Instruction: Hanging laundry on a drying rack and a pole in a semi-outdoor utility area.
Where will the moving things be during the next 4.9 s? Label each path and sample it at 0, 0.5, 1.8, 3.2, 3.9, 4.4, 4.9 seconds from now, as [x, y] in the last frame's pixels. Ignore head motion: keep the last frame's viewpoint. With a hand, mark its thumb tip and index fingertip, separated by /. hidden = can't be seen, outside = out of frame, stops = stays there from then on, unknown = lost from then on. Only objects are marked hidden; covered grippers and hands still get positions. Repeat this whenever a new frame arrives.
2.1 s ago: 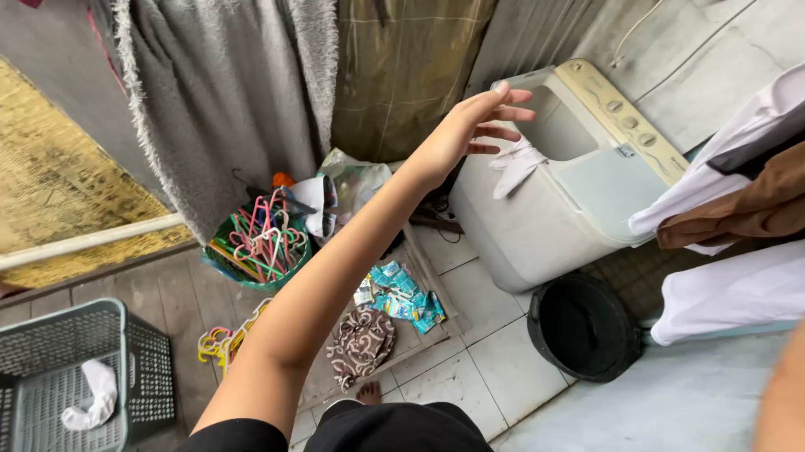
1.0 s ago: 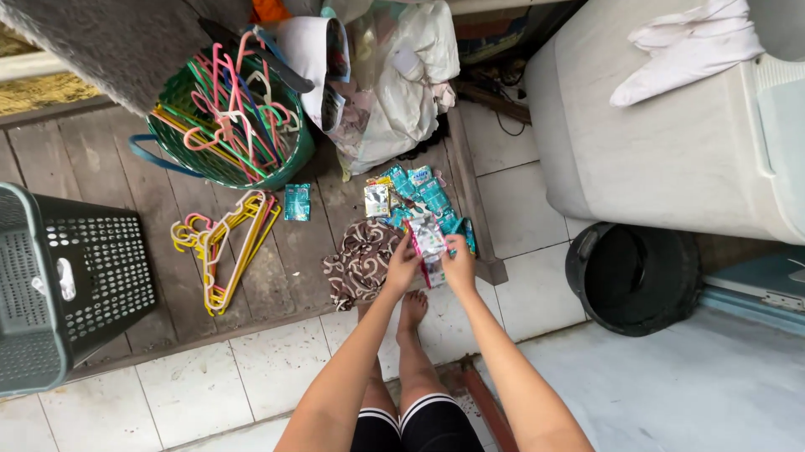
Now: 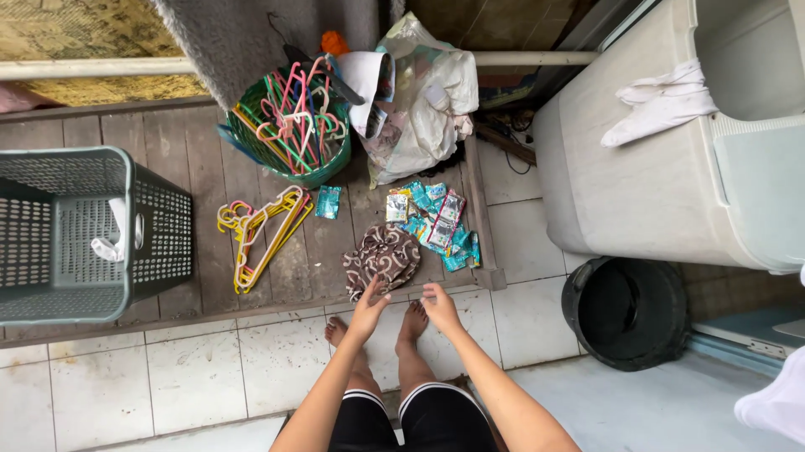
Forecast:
white sock: [116, 239] [116, 239] [116, 239] [59, 188] [386, 249] [497, 440] outside
left hand: [390, 297]/[376, 274] [352, 286]/[346, 260] [78, 291]/[60, 284] outside/[3, 181] [352, 286]/[375, 226] outside outside
right hand: [422, 298]/[425, 285] [358, 282]/[361, 264] [98, 270]/[94, 265] [37, 194]/[31, 171] [376, 308]/[395, 312] outside outside

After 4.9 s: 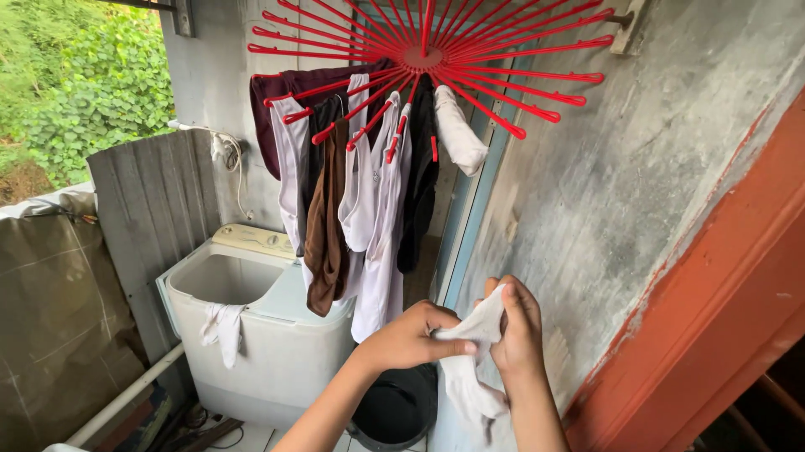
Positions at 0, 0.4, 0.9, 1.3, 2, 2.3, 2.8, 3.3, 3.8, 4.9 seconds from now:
white sock: [470, 358] [351, 306] [284, 253] [258, 188] [271, 160] [252, 150] [258, 133] [236, 2] outside outside
left hand: [468, 342]/[456, 340] [376, 228]/[386, 244] [295, 202]/[316, 201] [264, 140]/[276, 155] [264, 132]/[278, 134] [247, 113]/[260, 128] [248, 119]/[268, 118] outside outside outside
right hand: [507, 285]/[503, 307] [383, 275]/[384, 257] [327, 182]/[320, 187] [280, 189]/[278, 158] [313, 135]/[303, 126] [267, 151]/[268, 131] [290, 125]/[283, 111] [250, 4]/outside outside outside

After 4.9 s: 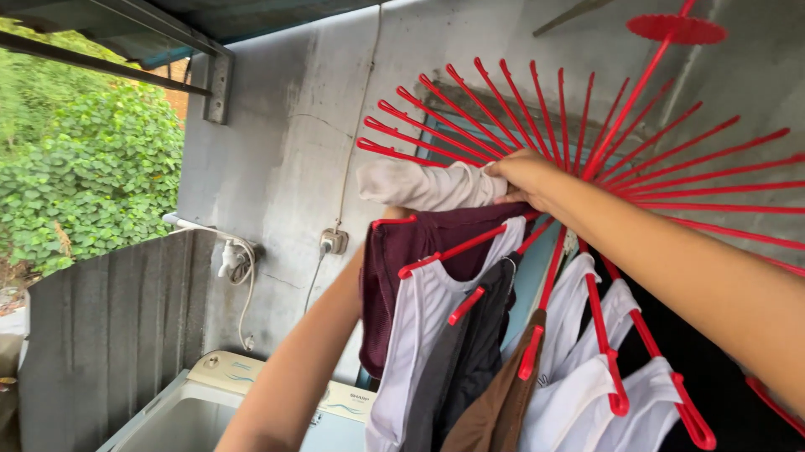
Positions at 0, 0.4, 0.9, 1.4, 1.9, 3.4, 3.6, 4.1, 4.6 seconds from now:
white sock: [431, 185] [475, 160] [471, 183] [464, 205] [464, 205] hidden hidden hidden hidden
left hand: [385, 178]/[417, 179] [396, 143]/[413, 147] [404, 165]/[399, 147] [463, 230]/[463, 222] [424, 259]/[430, 234] unknown
right hand: [487, 171]/[485, 174] [572, 158]/[586, 165] [581, 177]/[595, 180] [645, 257]/[647, 252] [572, 239]/[575, 234] unknown

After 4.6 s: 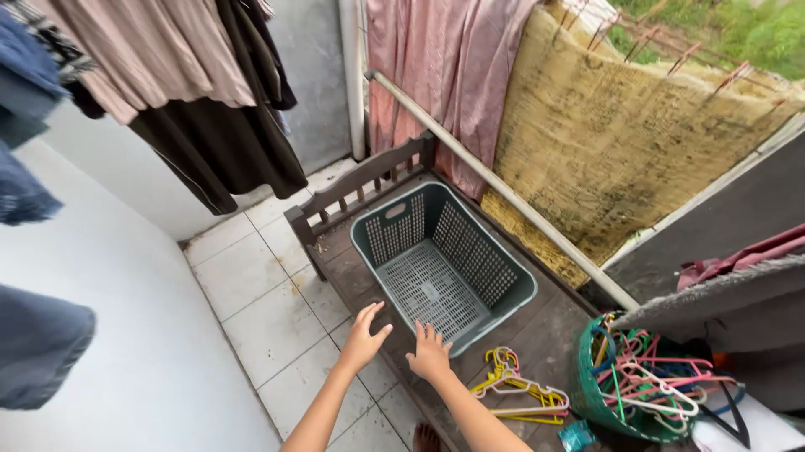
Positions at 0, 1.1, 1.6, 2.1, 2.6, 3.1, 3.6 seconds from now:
gray-green plastic laundry basket: [440, 270] [519, 272] [542, 227] stops
left hand: [389, 324]/[381, 299] [484, 308]/[476, 276] [477, 211]/[462, 184] [423, 156]/[400, 116] [335, 104]/[304, 68] outside outside
right hand: [406, 357]/[417, 323] [520, 363]/[527, 353] [487, 220]/[504, 198] [419, 152]/[430, 114] [329, 88]/[325, 50] outside outside

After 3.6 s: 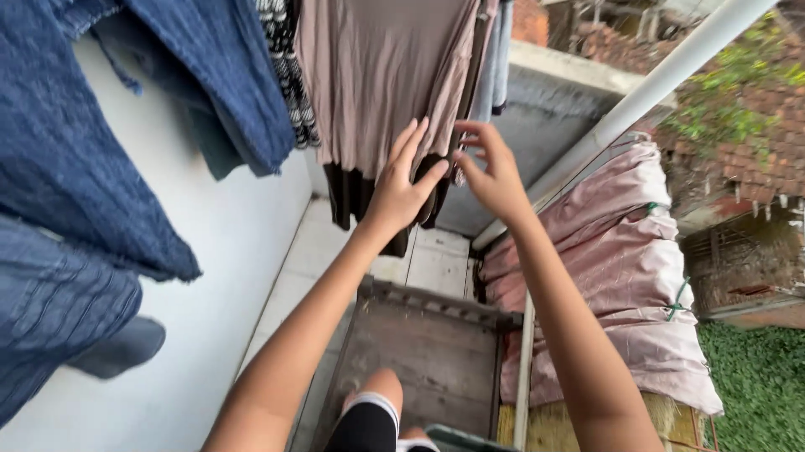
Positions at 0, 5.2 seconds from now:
bunch of shirts on colorful hangers: [384, 88] [432, 61]
left hand: [442, 167]/[423, 124] outside
right hand: [455, 158]/[457, 128] outside

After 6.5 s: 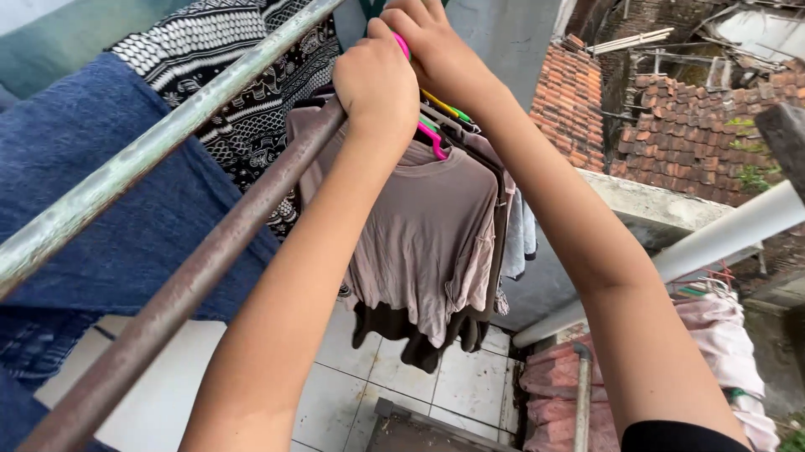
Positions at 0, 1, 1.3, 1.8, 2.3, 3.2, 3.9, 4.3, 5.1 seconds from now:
bunch of shirts on colorful hangers: [421, 220] [398, 201] [398, 201] [398, 201] [398, 201] [398, 201] [398, 201] [415, 183] [406, 197]
brown metal pole: [208, 257] outside outside outside outside outside outside [363, 106] [344, 88]
left hand: [391, 53]/[378, 43] outside unknown
right hand: [390, 58]/[380, 28] outside unknown

